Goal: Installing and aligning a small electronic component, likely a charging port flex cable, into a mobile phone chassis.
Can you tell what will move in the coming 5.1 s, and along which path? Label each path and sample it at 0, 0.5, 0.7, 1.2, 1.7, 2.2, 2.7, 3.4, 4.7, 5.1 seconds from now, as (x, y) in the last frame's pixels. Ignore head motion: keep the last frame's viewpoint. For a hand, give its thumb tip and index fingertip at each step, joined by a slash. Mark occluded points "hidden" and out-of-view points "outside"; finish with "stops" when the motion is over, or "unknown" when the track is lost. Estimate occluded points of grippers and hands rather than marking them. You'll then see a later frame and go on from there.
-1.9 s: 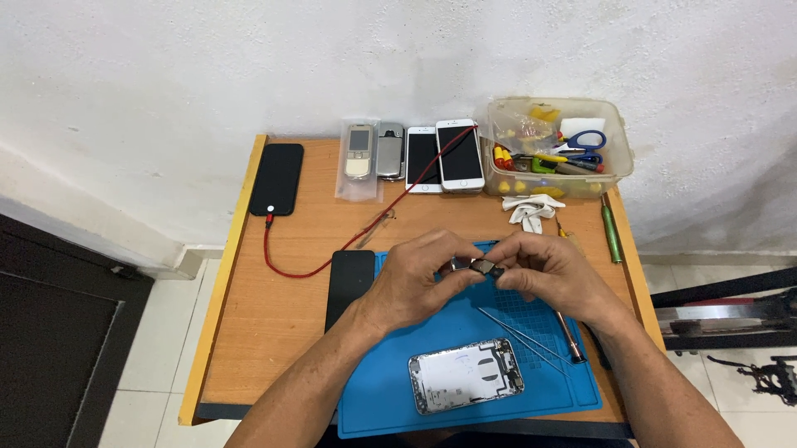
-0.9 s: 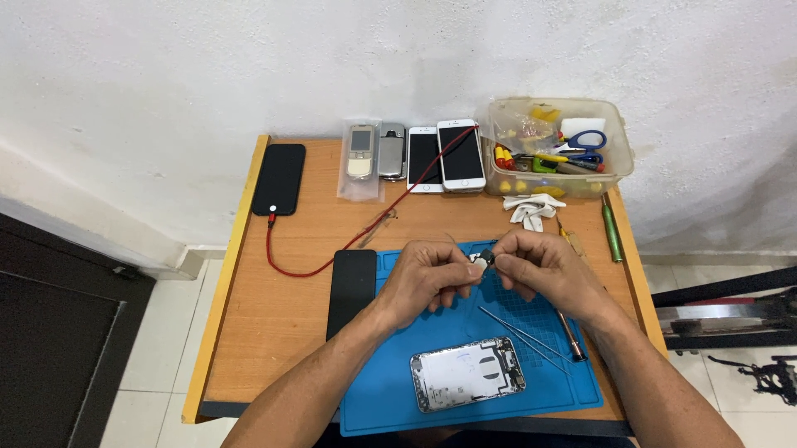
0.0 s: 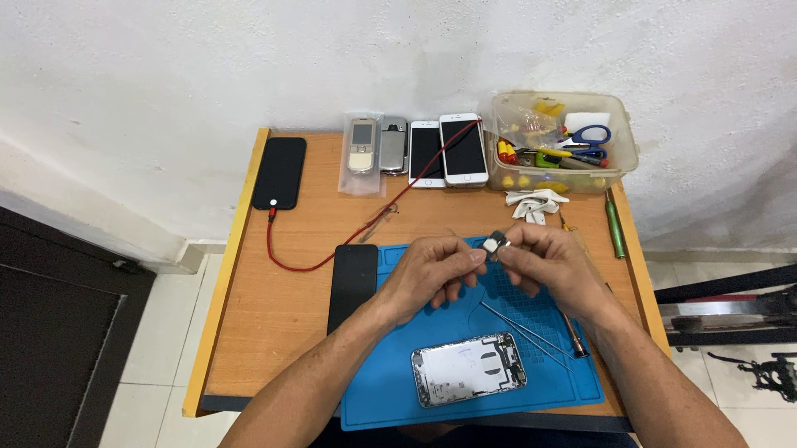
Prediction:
small black speaker module: (493, 244) (524, 211) (526, 211) (538, 205) (529, 209) (528, 209) (536, 208) (509, 238) (519, 234) (521, 237)
left hand: (483, 253)/(482, 269) (488, 281)/(487, 289) (489, 278)/(487, 282) (476, 271)/(474, 274) (476, 267)/(479, 275) (474, 269)/(478, 277) (467, 264)/(468, 271) (463, 253)/(464, 256) (498, 286)/(499, 280) (483, 275)/(485, 276)
right hand: (500, 252)/(497, 261) (529, 218)/(528, 228) (530, 219)/(530, 227) (544, 212)/(541, 220) (535, 218)/(535, 225) (536, 217)/(535, 224) (545, 216)/(543, 222) (520, 243)/(516, 249) (527, 225)/(524, 217) (526, 232)/(525, 219)

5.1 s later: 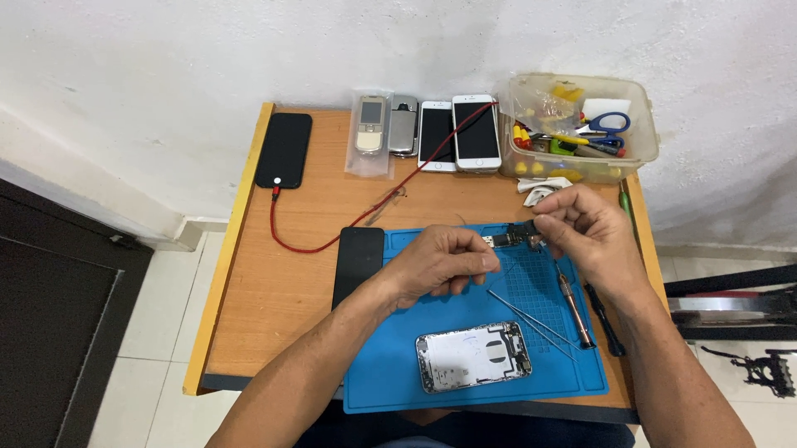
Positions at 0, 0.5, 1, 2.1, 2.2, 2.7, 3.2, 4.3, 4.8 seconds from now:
small black speaker module: (533, 227) (542, 213) hidden (527, 274) stops
narrow phone logic board: (506, 239) (506, 239) (506, 239) (495, 240) (495, 240) (494, 246) (494, 249) (495, 255) (483, 230)
left hand: (494, 264)/(495, 265) (503, 273)/(503, 274) (503, 265)/(497, 284) (467, 244)/(463, 239) (467, 248)/(461, 241) (463, 250)/(461, 242) (463, 250)/(465, 246) (483, 258)/(489, 245) (472, 236)/(476, 233)
right hand: (539, 222)/(538, 208) (553, 209)/(551, 197) (534, 236)/(532, 233) (531, 246)/(524, 238) (534, 244)/(528, 236) (538, 243)/(534, 235) (534, 245)/(530, 237) (513, 257)/(511, 248) (520, 245)/(516, 236)

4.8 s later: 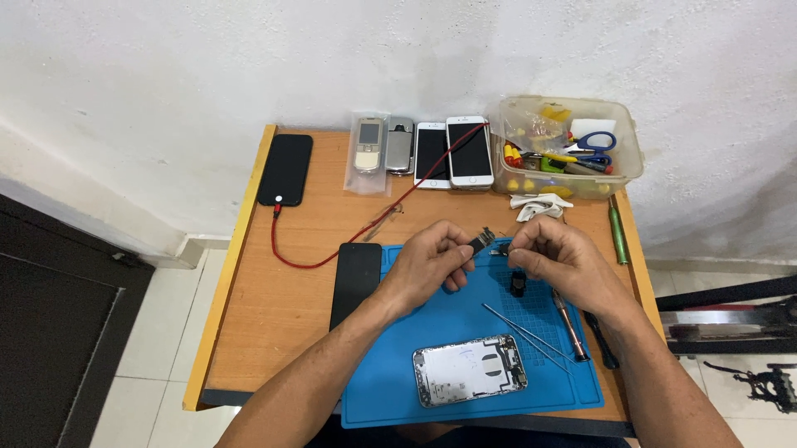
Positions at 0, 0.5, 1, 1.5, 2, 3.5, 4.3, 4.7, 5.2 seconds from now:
narrow phone logic board: (477, 244) (467, 255) (462, 241) (462, 252) (465, 256) stops
left hand: (467, 250)/(471, 247) (469, 254)/(470, 244) (471, 254)/(480, 248) (465, 247)/(490, 249) (467, 252)/(492, 254) (473, 247)/(480, 244) (480, 254)/(477, 259) (485, 255)/(484, 260) (470, 245)/(478, 248)
right hand: (513, 259)/(509, 250) (506, 262)/(500, 255) (506, 264)/(500, 257) (504, 266)/(499, 258) (505, 267)/(498, 259) (504, 264)/(498, 261) (495, 273)/(488, 259) (494, 264)/(491, 258) (498, 256)/(493, 254)

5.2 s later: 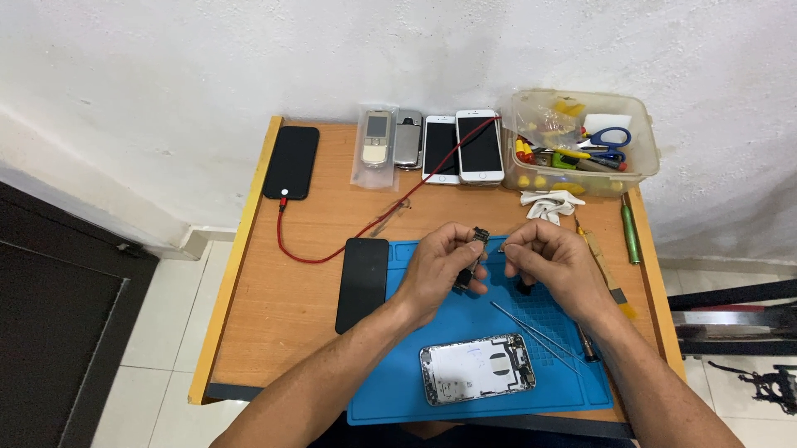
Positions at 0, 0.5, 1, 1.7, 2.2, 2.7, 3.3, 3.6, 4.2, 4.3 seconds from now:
narrow phone logic board: (471, 259) (481, 246) (494, 248) (477, 227) (484, 259) (475, 265) (490, 249) stops
left hand: (479, 242)/(487, 245) (479, 245)/(484, 251) (488, 255)/(495, 255) (489, 243)/(491, 259) (482, 239)/(483, 236) (482, 244)/(490, 234) (488, 259)/(491, 248) stops

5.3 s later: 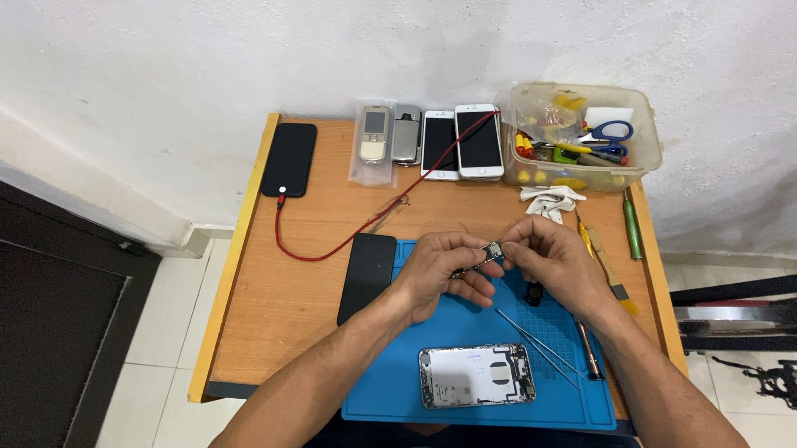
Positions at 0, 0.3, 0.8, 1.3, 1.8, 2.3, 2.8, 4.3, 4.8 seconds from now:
left hand: (483, 257)/(495, 252) (483, 256)/(495, 251) (480, 250)/(496, 251) (481, 256)/(496, 253) (489, 265)/(496, 252) (490, 260)/(494, 240) (489, 259)/(484, 232) (479, 250)/(476, 234) (483, 255)/(478, 238)

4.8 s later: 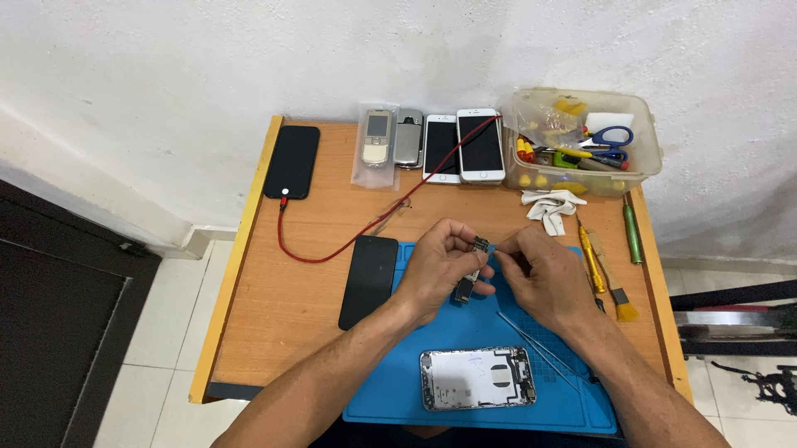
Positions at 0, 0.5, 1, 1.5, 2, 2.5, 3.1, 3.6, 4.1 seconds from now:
narrow phone logic board: (470, 270) (455, 261) (457, 245) (452, 260) (466, 268) (470, 270) stops
left hand: (485, 258)/(479, 241) (480, 252)/(472, 233) (480, 255)/(474, 233) (455, 234)/(474, 228) (475, 246)/(486, 241) (478, 248)/(486, 244) stops

